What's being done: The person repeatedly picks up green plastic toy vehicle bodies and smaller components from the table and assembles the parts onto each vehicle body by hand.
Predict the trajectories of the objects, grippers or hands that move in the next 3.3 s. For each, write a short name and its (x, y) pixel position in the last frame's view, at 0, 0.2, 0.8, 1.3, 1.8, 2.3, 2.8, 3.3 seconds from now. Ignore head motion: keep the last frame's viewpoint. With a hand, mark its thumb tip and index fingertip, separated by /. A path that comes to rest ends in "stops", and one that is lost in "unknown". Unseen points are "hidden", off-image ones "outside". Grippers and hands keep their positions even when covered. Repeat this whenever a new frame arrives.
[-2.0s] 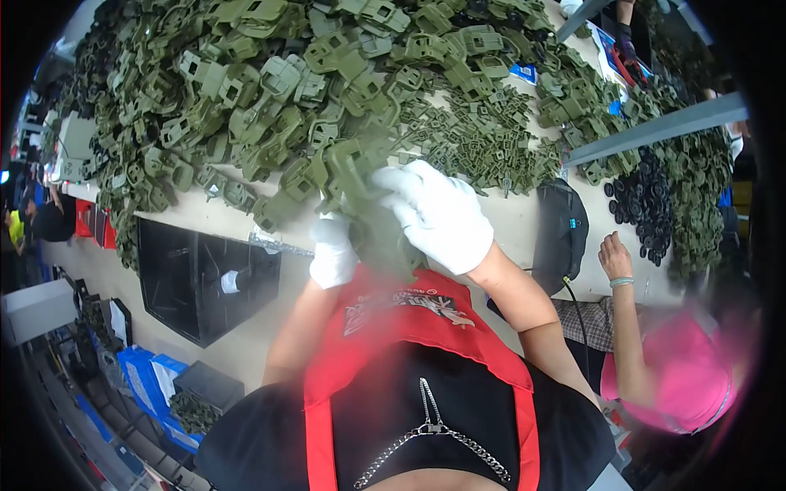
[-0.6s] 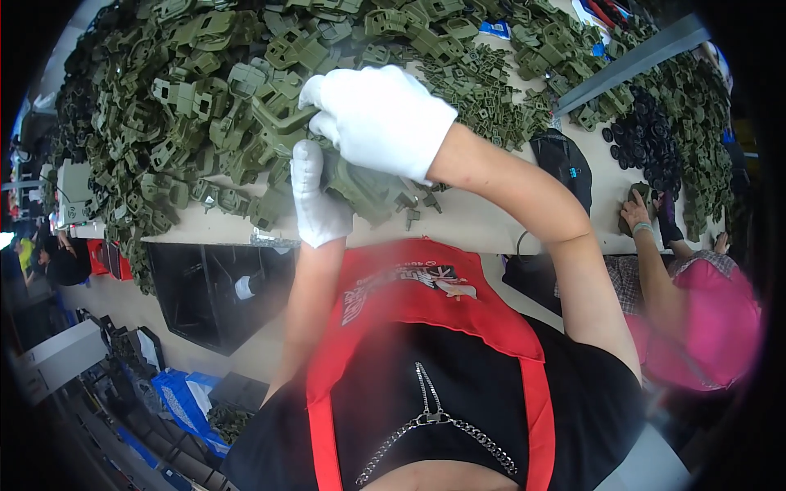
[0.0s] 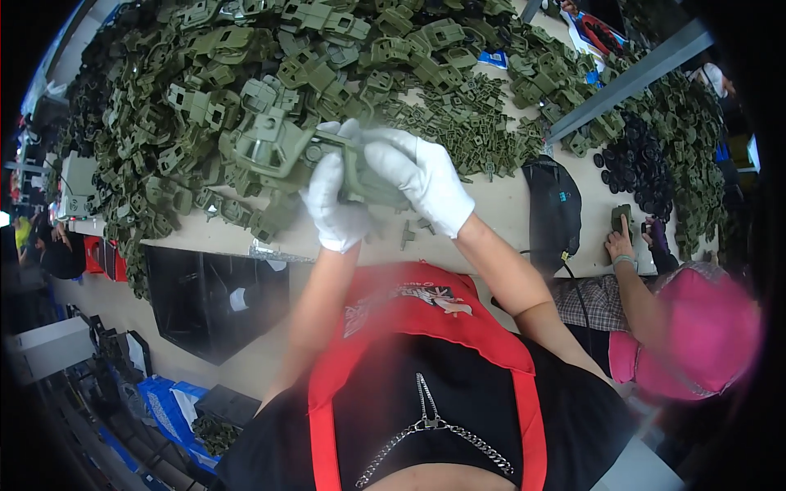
green toy vehicle body: (325, 160) (366, 170) (453, 242) (407, 247) (414, 232) (373, 186) (401, 181) (373, 102)
left hand: (328, 162)/(330, 126) (387, 226)/(383, 201) (458, 276)/(439, 230) (417, 283)/(391, 223) (400, 253)/(387, 220) (386, 209)/(377, 172) (403, 204)/(393, 159) (387, 128)/(371, 70)
right hand: (373, 156)/(369, 136) (417, 168)/(408, 140) (468, 256)/(438, 195) (422, 277)/(405, 199) (442, 207)/(434, 190) (372, 199)/(367, 163) (406, 190)/(396, 155) (373, 146)/(378, 106)

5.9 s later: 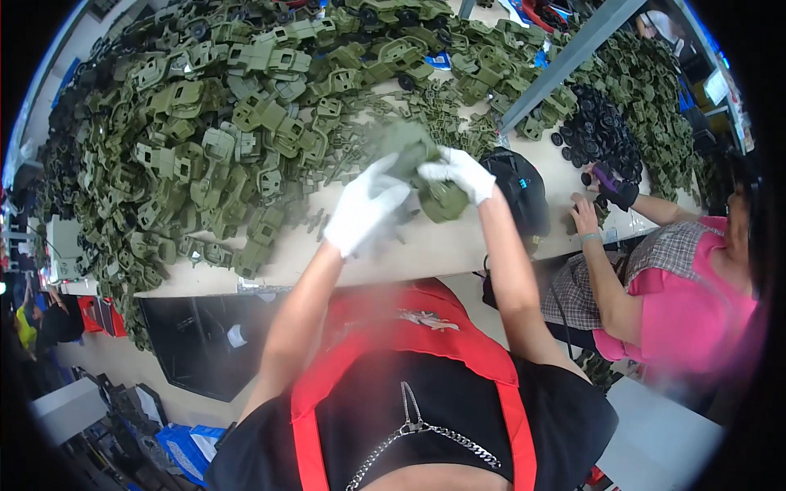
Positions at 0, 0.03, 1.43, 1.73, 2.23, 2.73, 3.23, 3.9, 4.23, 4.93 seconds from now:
green toy vehicle body: hidden hidden hidden (316, 218) (322, 219) (335, 211) (324, 217) (298, 236) (293, 244) (284, 264)
left hand: (403, 193)/(383, 153) (398, 195)/(378, 154) (334, 199)/(309, 174) (318, 207)/(295, 182) (345, 212)/(309, 187) (354, 220)/(335, 197) (325, 218)/(335, 212) (316, 234)/(299, 215) (313, 244)/(306, 230) (258, 260)/(263, 247)
right hand: (419, 182)/(415, 154) (425, 187)/(414, 163) (373, 145)/(372, 137) (341, 181)/(338, 155) (328, 195)/(335, 187) (351, 188)/(354, 178) (386, 133)/(393, 125) (346, 237)/(350, 224) (341, 251)/(340, 236) (318, 205)/(324, 190)

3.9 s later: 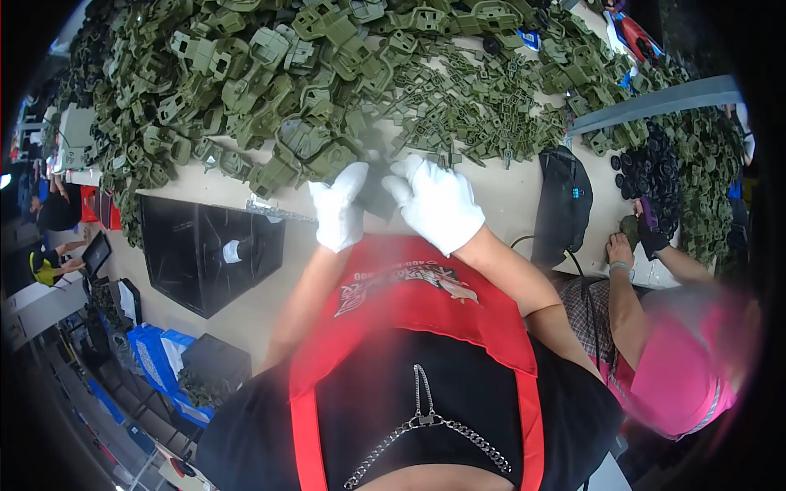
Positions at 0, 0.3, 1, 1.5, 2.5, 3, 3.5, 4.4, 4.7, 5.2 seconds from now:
green toy vehicle body: (338, 166) (329, 173) (310, 191) (341, 155) (336, 141) (394, 206) (407, 211) (431, 190) (415, 184) (388, 206)
left hand: (359, 170)/(345, 144) (352, 180)/(349, 162) (282, 180)/(291, 166) (306, 187)/(351, 139) (334, 138)/(352, 116) (409, 235)/(399, 178) (419, 223)/(409, 194) (400, 199)/(375, 127) (385, 199)/(366, 154) (387, 217)/(374, 173)
right hand: (391, 184)/(399, 171) (380, 197)/(384, 180) (362, 139)/(373, 125) (370, 159)/(359, 139) (382, 182)/(378, 142) (413, 237)/(393, 172) (422, 200)/(405, 157) (472, 158)/(468, 128) (467, 163)/(472, 139) (397, 203)/(400, 155)

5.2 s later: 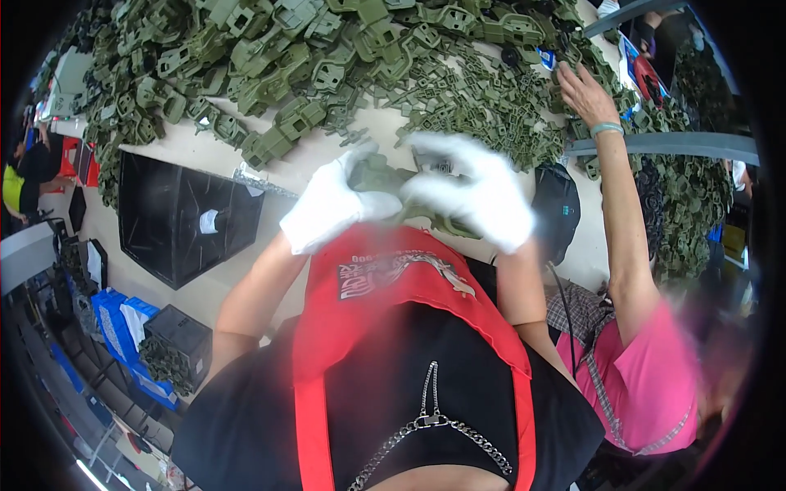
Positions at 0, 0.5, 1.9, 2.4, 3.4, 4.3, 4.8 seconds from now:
green toy vehicle body: (399, 194) (385, 202) hidden hidden hidden hidden hidden
green toy vehicle body: hidden hidden hidden hidden hidden (405, 126) (427, 112)
left hand: (397, 204)/(385, 158) (390, 226)/(385, 191) (428, 188)/(436, 136) (397, 193)/(409, 165) (432, 144)/(429, 137) (401, 164)/(401, 127) (421, 139)/(433, 104)
right hand: (413, 192)/(420, 145) (382, 224)/(378, 173) (481, 151)/(489, 118) (439, 158)/(450, 136) (548, 44)/(566, 40) (436, 163)/(445, 139) (481, 97)/(486, 102)

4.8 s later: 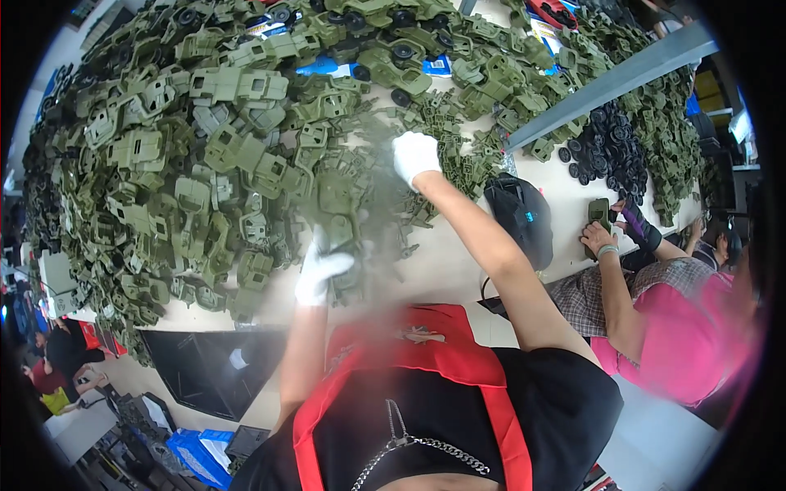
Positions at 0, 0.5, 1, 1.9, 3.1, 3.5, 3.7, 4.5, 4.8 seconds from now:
green toy vehicle body: (340, 227) (340, 242) (338, 256) (324, 259) (315, 273) (303, 282) (296, 288) (282, 312) (287, 287)
left hand: (344, 262)/(345, 210) (359, 244)/(339, 206) (369, 252)/(328, 220) (319, 265)/(314, 237) (313, 262)/(313, 248) (334, 298)/(322, 277) (333, 309)/(325, 287) (246, 306)/(262, 285) (265, 286)/(278, 268)
right hand: (396, 151)/(404, 152) (364, 234)/(353, 205) (351, 219)/(360, 213) (368, 122)/(364, 116) (370, 290)/(373, 282) (361, 302)/(356, 291) (353, 300)/(348, 295) (323, 230)/(335, 207) (420, 188)/(413, 168)

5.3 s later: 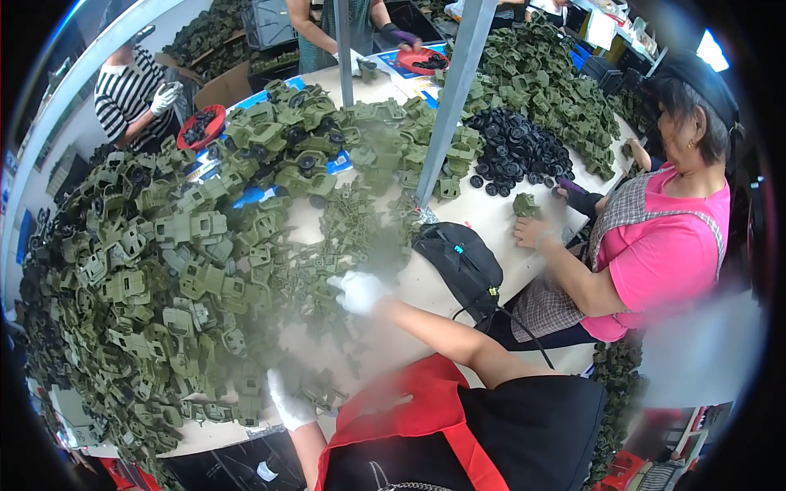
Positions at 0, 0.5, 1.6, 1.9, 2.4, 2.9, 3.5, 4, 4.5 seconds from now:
green toy vehicle body: (303, 381) (306, 333) (318, 361) (324, 378) (330, 376) (359, 360) (354, 378) (336, 368) (349, 385)
left hand: (269, 371)/(283, 354) (266, 356)/(288, 323) (303, 352)/(303, 332) (331, 389)/(318, 353) (353, 394)/(340, 372) (384, 377)/(346, 352) (370, 376)/(358, 362) (324, 382)/(298, 358) (355, 397)/(330, 376)
right hand: (342, 297)/(333, 282) (326, 313)/(313, 294) (309, 341)/(298, 316) (350, 392)/(318, 367) (337, 388)/(313, 364) (380, 377)/(344, 347) (352, 358)/(339, 340) (370, 328)/(363, 304) (353, 392)/(333, 370)

